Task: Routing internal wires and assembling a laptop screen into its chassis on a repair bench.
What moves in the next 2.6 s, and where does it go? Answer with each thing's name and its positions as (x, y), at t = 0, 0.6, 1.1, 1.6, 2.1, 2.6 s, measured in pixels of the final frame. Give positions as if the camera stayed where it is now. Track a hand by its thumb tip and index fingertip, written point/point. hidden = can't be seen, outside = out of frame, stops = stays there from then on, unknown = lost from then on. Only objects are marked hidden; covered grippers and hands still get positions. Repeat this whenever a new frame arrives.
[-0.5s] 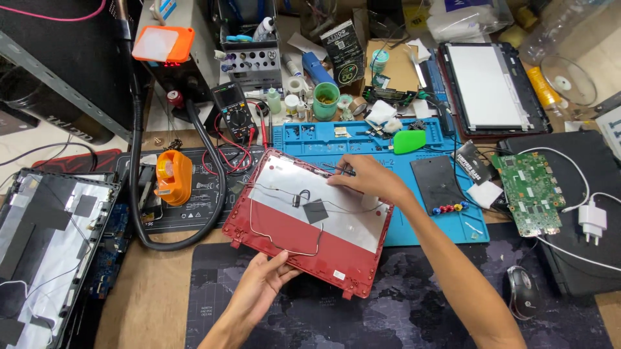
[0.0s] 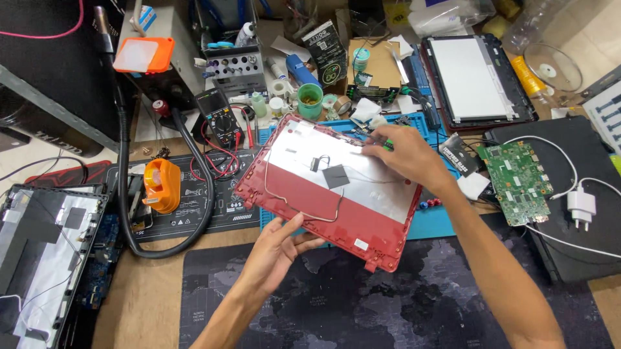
red laptop lid with wires: (330, 190) (468, 84) (469, 85) (467, 85) stops
left hand: (301, 216)/(309, 211) (441, 96)/(434, 90) (462, 78)/(446, 72) (466, 82)/(449, 69) (475, 80)/(466, 65) (381, 91)/(381, 80)
right hand: (363, 148)/(367, 151) (519, 68)/(526, 74) (509, 83)/(514, 87) (508, 84)/(516, 90) (509, 70)/(524, 69) (413, 102)/(401, 90)

